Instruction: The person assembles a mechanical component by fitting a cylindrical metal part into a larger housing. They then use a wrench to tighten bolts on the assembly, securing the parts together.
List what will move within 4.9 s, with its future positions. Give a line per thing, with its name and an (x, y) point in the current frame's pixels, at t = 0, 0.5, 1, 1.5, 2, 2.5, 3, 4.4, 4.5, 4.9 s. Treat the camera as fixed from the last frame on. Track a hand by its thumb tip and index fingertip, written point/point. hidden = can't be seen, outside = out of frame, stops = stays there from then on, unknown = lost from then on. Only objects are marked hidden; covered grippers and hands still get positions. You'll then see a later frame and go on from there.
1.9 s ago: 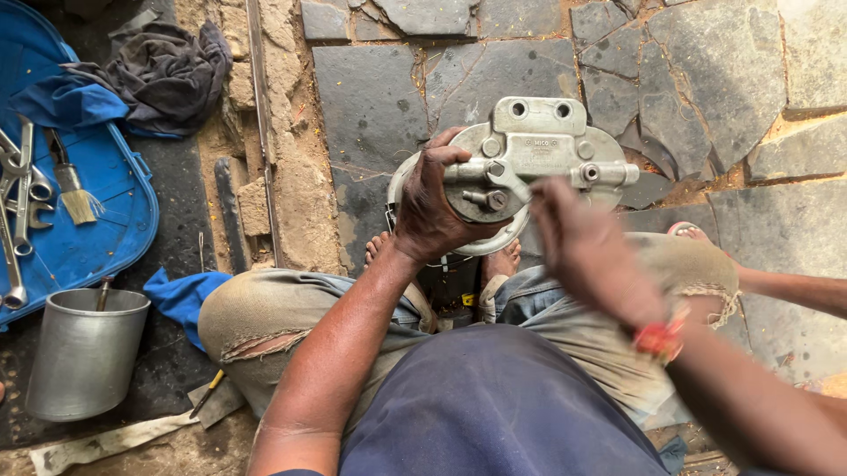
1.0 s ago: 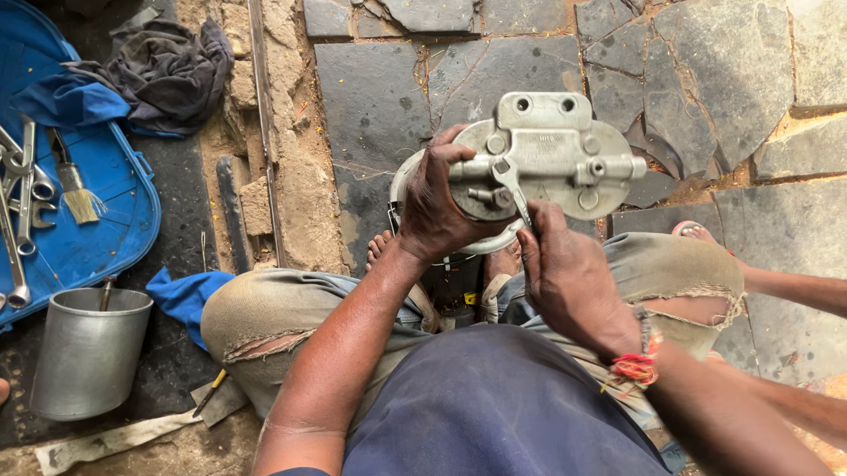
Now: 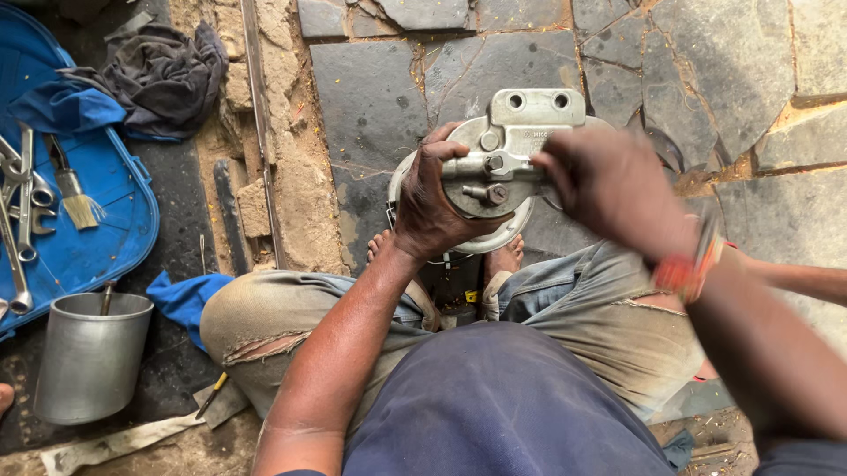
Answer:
silver open-ended wrench: (543, 163) (547, 165) (546, 163) (558, 159) (521, 208) (553, 165) (548, 164) (572, 178) (553, 167) (545, 171)
right hand: (534, 161)/(552, 165) (545, 159)/(570, 166) (540, 167)/(560, 168) (565, 156)/(578, 166) (526, 215)/(532, 206) (558, 150)/(584, 169) (543, 157)/(572, 165) (569, 171)/(586, 191) (553, 160)/(574, 174) (540, 172)/(560, 175)

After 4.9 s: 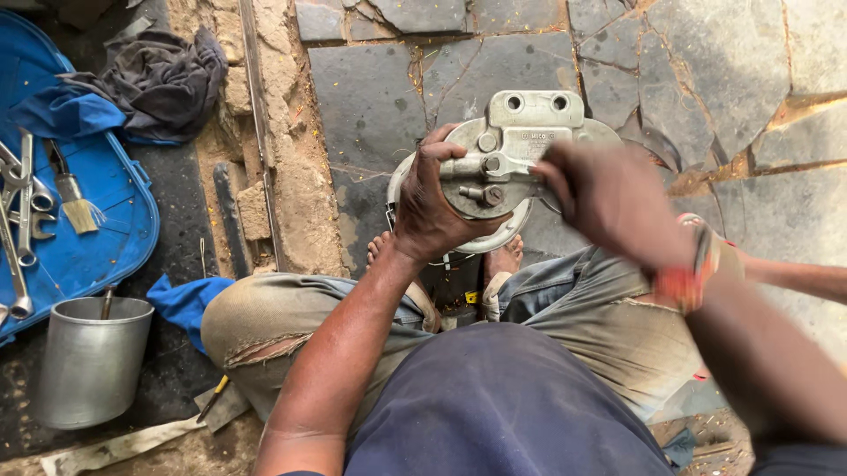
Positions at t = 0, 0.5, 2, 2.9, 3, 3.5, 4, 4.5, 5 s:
silver open-ended wrench: (540, 169) (559, 167) (544, 154) (540, 179) (536, 193) (543, 161) (541, 178) (546, 168) (521, 201)
left hand: (510, 215)/(458, 149) (514, 212)/(459, 148) (511, 216)/(459, 151) (516, 209)/(463, 144) (517, 209)/(462, 144) (515, 211)/(470, 146) (515, 207)/(468, 141) (524, 206)/(505, 99) (522, 162)/(498, 76)
right hand: (535, 171)/(555, 173) (573, 164)/(579, 178) (537, 146)/(570, 160) (543, 187)/(544, 176) (542, 196)/(533, 192) (545, 154)/(563, 168) (533, 181)/(557, 182) (539, 171)/(552, 173) (516, 214)/(517, 204)

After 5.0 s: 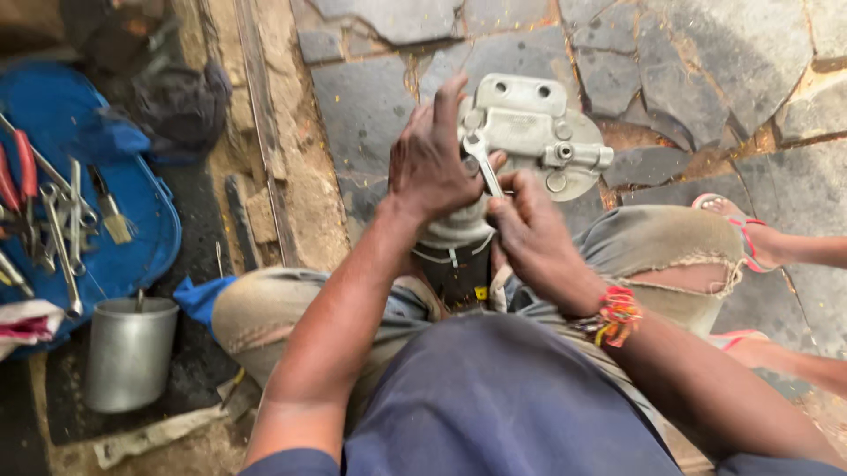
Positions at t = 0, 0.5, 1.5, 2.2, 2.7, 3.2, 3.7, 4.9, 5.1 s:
silver open-ended wrench: (495, 185) (517, 149) (520, 133) (501, 178) (515, 148) (512, 177) (512, 147) (512, 154) (507, 147)
left hand: (498, 151)/(461, 73) (499, 155)/(458, 84) (497, 158)/(454, 90) (491, 155)/(445, 89) (497, 165)/(460, 97) (499, 166)/(455, 106) (493, 164)/(455, 103) (489, 166)/(448, 107) (488, 169)/(448, 108)
right hand: (490, 198)/(492, 189) (514, 140)/(528, 152) (522, 126)/(539, 142) (503, 187)/(508, 185) (511, 138)/(527, 139) (516, 177)/(515, 187) (511, 141)/(530, 153) (516, 141)/(533, 154) (500, 135)/(521, 145)

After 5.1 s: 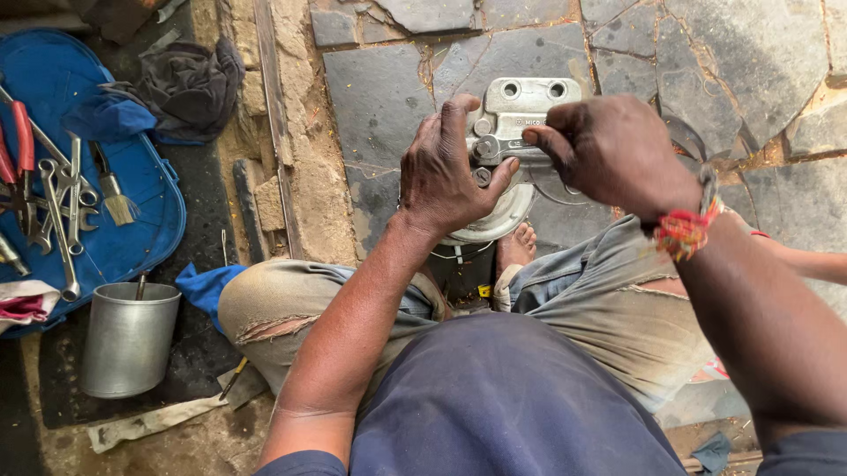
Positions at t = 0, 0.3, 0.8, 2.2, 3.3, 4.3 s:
silver open-ended wrench: (532, 144) (530, 149) (508, 192) (555, 162) (506, 198) (533, 153)
right hand: (527, 131)/(546, 142) (529, 144)/(559, 154) (512, 206)/(517, 205) (553, 163)/(549, 173) (510, 216)/(513, 224) (536, 146)/(553, 154)

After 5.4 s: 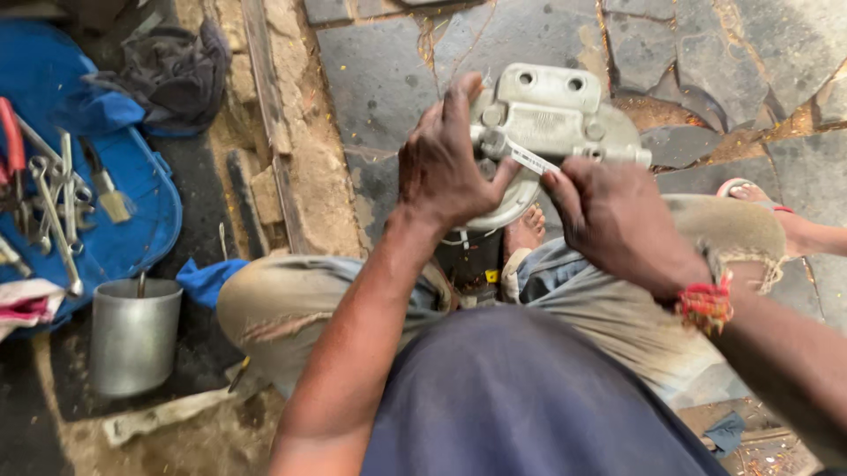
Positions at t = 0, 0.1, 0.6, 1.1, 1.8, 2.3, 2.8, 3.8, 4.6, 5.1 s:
metal filter housing with cylindrical canister: (541, 136) (545, 126) (477, 135) (456, 152) (475, 153) (416, 152) (495, 142) (516, 161) (510, 160) (502, 168)
silver open-ended wrench: (540, 164) (532, 172) (697, 103) (596, 127) (627, 93) (608, 136) (650, 148) (620, 98) (536, 179) (525, 178)
left hand: (516, 158)/(473, 71) (517, 152)/(467, 74) (416, 119)/(409, 96) (392, 146)/(435, 135) (410, 145)/(461, 138) (392, 146)/(438, 137) (457, 153)/(418, 96) (532, 101)/(504, 89) (516, 99)/(505, 97) (530, 96)/(506, 84)
right hand: (546, 178)/(567, 196) (545, 186)/(550, 199) (678, 141)/(653, 155) (563, 188)/(549, 185) (607, 143)/(584, 158) (619, 178)/(589, 182) (640, 165)/(632, 178) (615, 101)/(599, 110) (519, 191)/(522, 175) (511, 194)/(521, 167)

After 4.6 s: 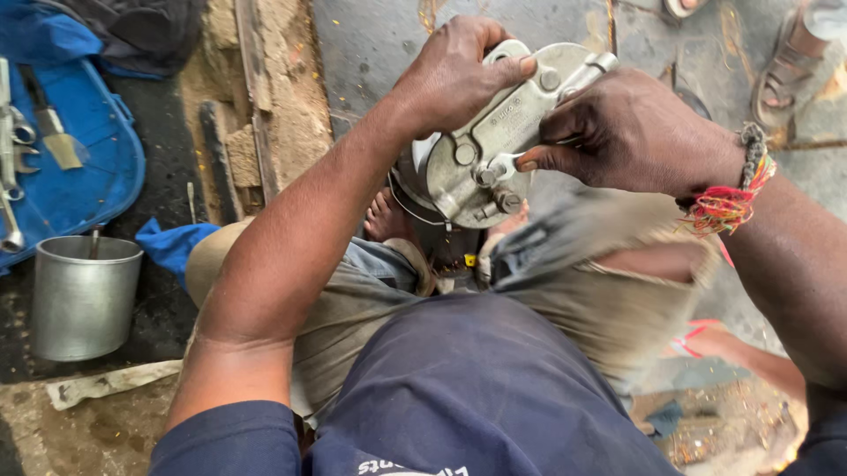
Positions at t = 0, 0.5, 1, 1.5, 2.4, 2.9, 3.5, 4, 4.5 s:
silver open-ended wrench: (545, 155) (532, 153) (526, 143) (537, 160) (525, 163) (519, 162) (538, 170) (526, 148) (516, 155)
left hand: (530, 65)/(517, 62) (544, 65)/(518, 49) (561, 27)/(520, 61) (574, 66)/(511, 81) (574, 62)/(525, 72) (578, 35)/(527, 42) (556, 44)/(513, 64) (579, 48)/(513, 33) (576, 33)/(515, 47)
right hand: (525, 165)/(530, 149) (515, 169)/(528, 141) (517, 161)/(541, 141) (523, 161)/(548, 165) (515, 158)/(539, 156) (504, 174)/(537, 160) (548, 176)/(543, 179) (519, 152)/(522, 143) (510, 171)/(533, 153)

